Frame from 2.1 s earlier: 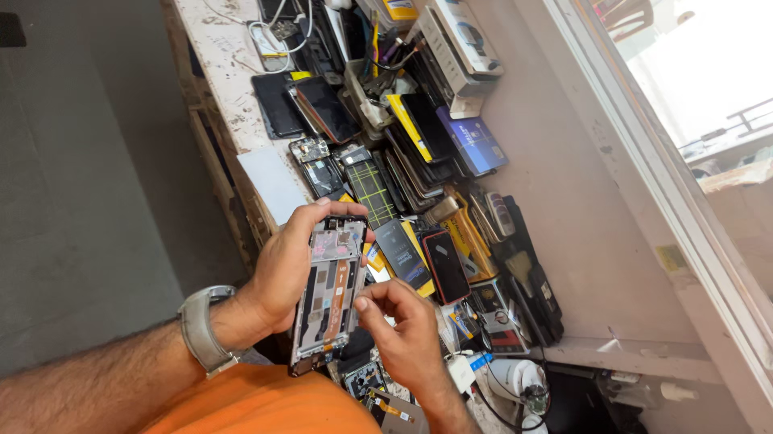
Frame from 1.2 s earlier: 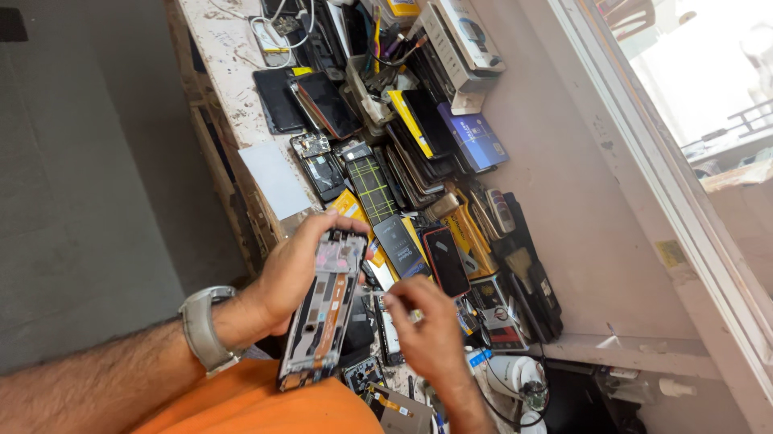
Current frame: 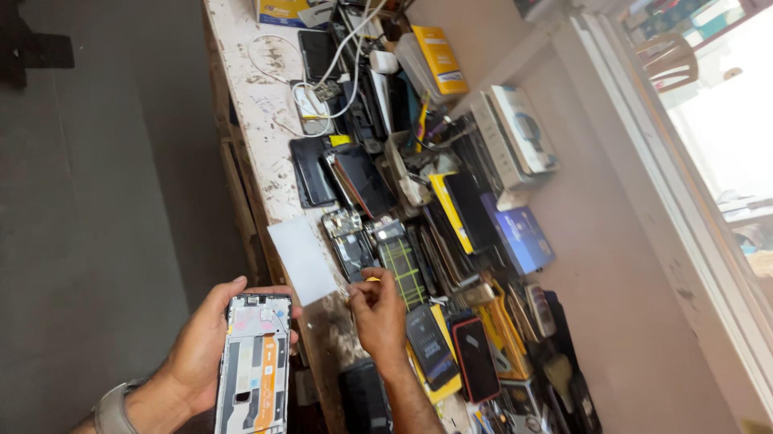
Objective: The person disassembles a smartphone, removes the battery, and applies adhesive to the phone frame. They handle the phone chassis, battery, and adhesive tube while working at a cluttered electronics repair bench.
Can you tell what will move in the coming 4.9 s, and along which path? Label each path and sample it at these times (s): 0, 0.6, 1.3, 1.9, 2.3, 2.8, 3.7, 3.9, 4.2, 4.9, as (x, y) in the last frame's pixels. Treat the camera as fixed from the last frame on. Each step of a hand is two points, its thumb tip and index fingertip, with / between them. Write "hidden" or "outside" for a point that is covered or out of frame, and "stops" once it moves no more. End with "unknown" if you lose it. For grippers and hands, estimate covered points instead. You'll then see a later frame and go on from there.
silver phone frame with orange flex cable: (256, 368) (245, 299) (241, 289) (267, 268) (267, 271) (302, 264) (308, 277) (308, 276) (306, 268) (305, 263)
crumpled white tissue: (414, 190) (414, 190) (414, 190) (402, 195) (390, 186) stops
left hand: (243, 281)/(294, 295) (237, 236)/(278, 252) (223, 224)/(271, 235) (237, 204)/(284, 210) (240, 201)/(288, 211) (272, 209)/(305, 207) (287, 228)/(313, 219) (287, 227)/(311, 219) (286, 220)/(310, 213) (282, 216)/(305, 208)
right hand: (356, 291)/(363, 278) (368, 246)/(369, 240) (400, 217)/(403, 209) (420, 201)/(423, 198) (411, 180)/(417, 175) (338, 269)/(345, 263) (329, 261)/(334, 258) (329, 265)/(333, 264) (331, 273)/(336, 272) (337, 301)/(340, 300)

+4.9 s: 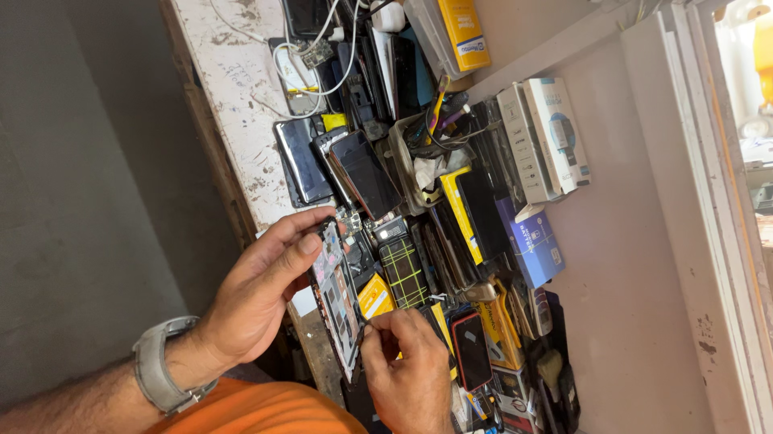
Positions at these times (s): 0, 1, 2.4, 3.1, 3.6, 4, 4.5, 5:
silver phone frame with orange flex cable: (337, 298) (297, 301) (338, 319) (331, 336) (322, 367) (321, 375) (323, 383) (323, 388)
left hand: (309, 240)/(333, 217) (251, 229)/(291, 220) (326, 263)/(349, 236) (312, 242)/(352, 246) (333, 262)/(365, 286) (337, 264)/(371, 290) (348, 274)/(378, 302) (355, 283)/(376, 313)
right hand: (369, 331)/(374, 330) (439, 165)/(445, 154) (357, 300)/(363, 290) (355, 315)/(357, 298) (354, 352)/(361, 342) (358, 364)/(363, 351) (359, 378)/(363, 359) (364, 383)/(367, 379)

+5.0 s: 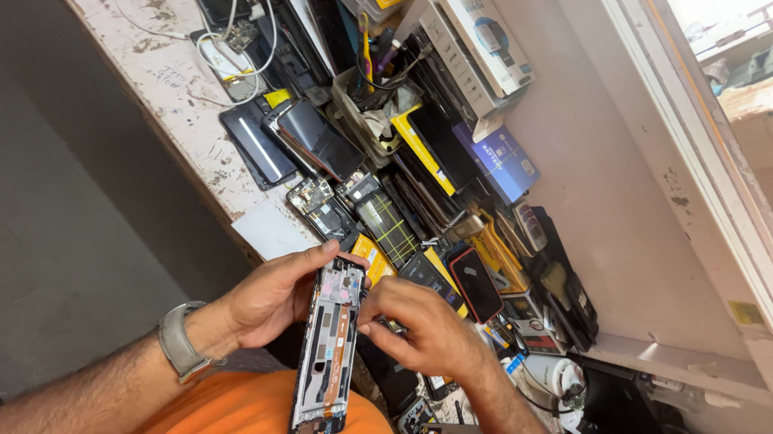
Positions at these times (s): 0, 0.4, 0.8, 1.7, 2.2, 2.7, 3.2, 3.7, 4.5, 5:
silver phone frame with orange flex cable: (330, 346) (331, 346) (332, 351) (340, 344) (324, 334) (319, 300) (333, 294) (329, 293) (299, 291) (294, 282)
left hand: (329, 244)/(362, 267) (333, 245)/(366, 266) (335, 252)/(367, 273) (341, 257)/(366, 258) (327, 226)/(369, 251) (286, 194)/(346, 211) (314, 219)/(354, 212) (328, 221)/(358, 220) (274, 187)/(341, 210) (255, 181)/(332, 197)
right hand: (364, 329)/(365, 324) (364, 333)/(361, 320) (367, 331)/(370, 328) (354, 315)/(361, 307) (414, 283)/(409, 276) (360, 338)/(363, 328) (347, 310)/(357, 301) (346, 304)/(351, 298) (363, 264)/(371, 253) (388, 219)/(387, 207)

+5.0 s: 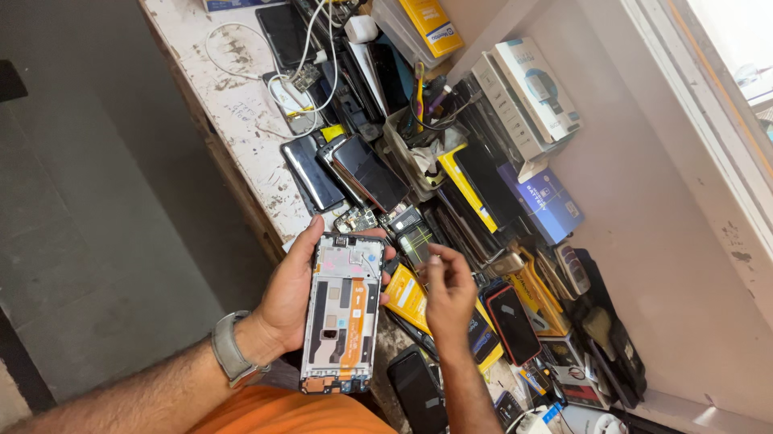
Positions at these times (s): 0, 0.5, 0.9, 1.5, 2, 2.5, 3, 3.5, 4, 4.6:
silver phone frame with orange flex cable: (342, 313) (406, 332) (456, 404) outside outside outside outside outside outside (178, 307)
left hand: (317, 218)/(382, 237) (379, 270)/(399, 273) (432, 353)/(442, 360) outside unknown
right hand: (428, 259)/(427, 247) (413, 369)/(408, 346) outside/(455, 410) outside outside outside outside outside outside (223, 334)/(289, 319)

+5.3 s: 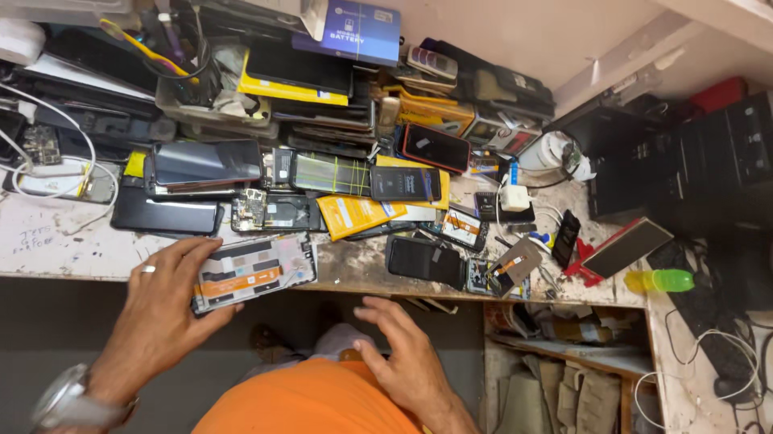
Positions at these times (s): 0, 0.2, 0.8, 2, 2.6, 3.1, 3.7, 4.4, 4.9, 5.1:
silver phone frame with orange flex cable: (254, 272) (279, 281) (437, 269) (436, 275) stops
yellow Meetoo box: (423, 181) (423, 181) (423, 181) (423, 181) (439, 211) (462, 154) (494, 156) stops
phone display panel with yellow back: (405, 184) (405, 184) (405, 184) (433, 201) (421, 180) hidden hidden (459, 214) hidden hidden
black phone chassis with circuit board: hidden hidden hidden hidden (410, 189) (376, 203) (449, 231) (466, 224) (373, 225) (377, 229)
phone battery: hidden hidden hidden hidden hidden (372, 221) (435, 253) (422, 242) (416, 237) (403, 219)
left hand: (230, 309)/(211, 244) (268, 314)/(257, 251) (438, 285)/(440, 234) (421, 224)/(426, 185) (417, 211)/(403, 161) (376, 192)/(395, 193) (415, 204)/(468, 230) (480, 242)/(431, 196) (346, 194)/(395, 205) (340, 196)/(402, 205)
right hand: (362, 340)/(364, 311) (392, 358)/(395, 337) (510, 338)/(511, 321) (450, 228)/(451, 220) (463, 214)/(461, 214) (493, 181)/(510, 172) (484, 213)/(485, 205) (480, 215)/(449, 208) (429, 226)/(429, 214) (415, 215)/(420, 206)

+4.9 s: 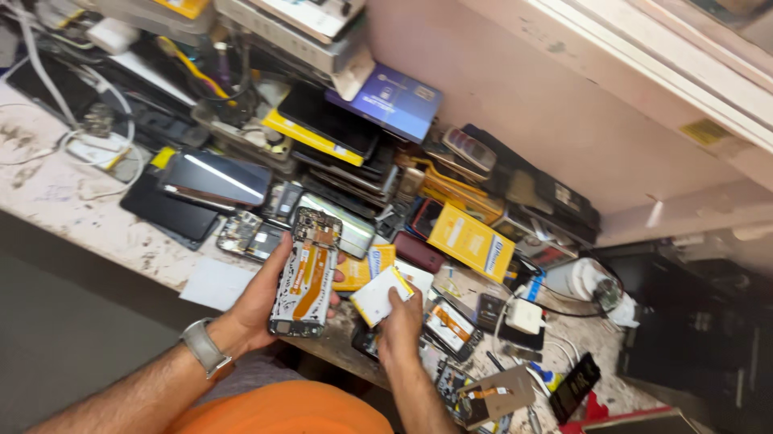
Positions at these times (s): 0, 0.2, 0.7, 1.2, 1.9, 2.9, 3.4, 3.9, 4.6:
phone display panel with yellow back: hidden hidden hidden hidden hidden hidden (351, 266) (370, 262) (345, 276)
black phone chassis with circuit board: (306, 272) (300, 278) (318, 293) (338, 306) (347, 315) (353, 270) (358, 265) (379, 263) (406, 277)
phone battery: (380, 295) (378, 273) (390, 272) (407, 270) (407, 270) (407, 270) (407, 270) hidden hidden
left hand: (283, 234)/(340, 259) (269, 235)/(340, 262) (298, 252)/(359, 285) (324, 274)/(368, 290) (335, 276)/(378, 302) (331, 249)/(368, 250) (336, 252)/(375, 258) (365, 311)/(377, 249) (334, 276)/(369, 267)
right hand: (392, 289)/(399, 276) (386, 273)/(398, 264) (367, 285)/(374, 272) (349, 285)/(360, 277) (360, 294)/(368, 284) (338, 333)/(356, 302) (355, 331)/(363, 304) (380, 327)/(385, 305) (444, 314)/(431, 299)

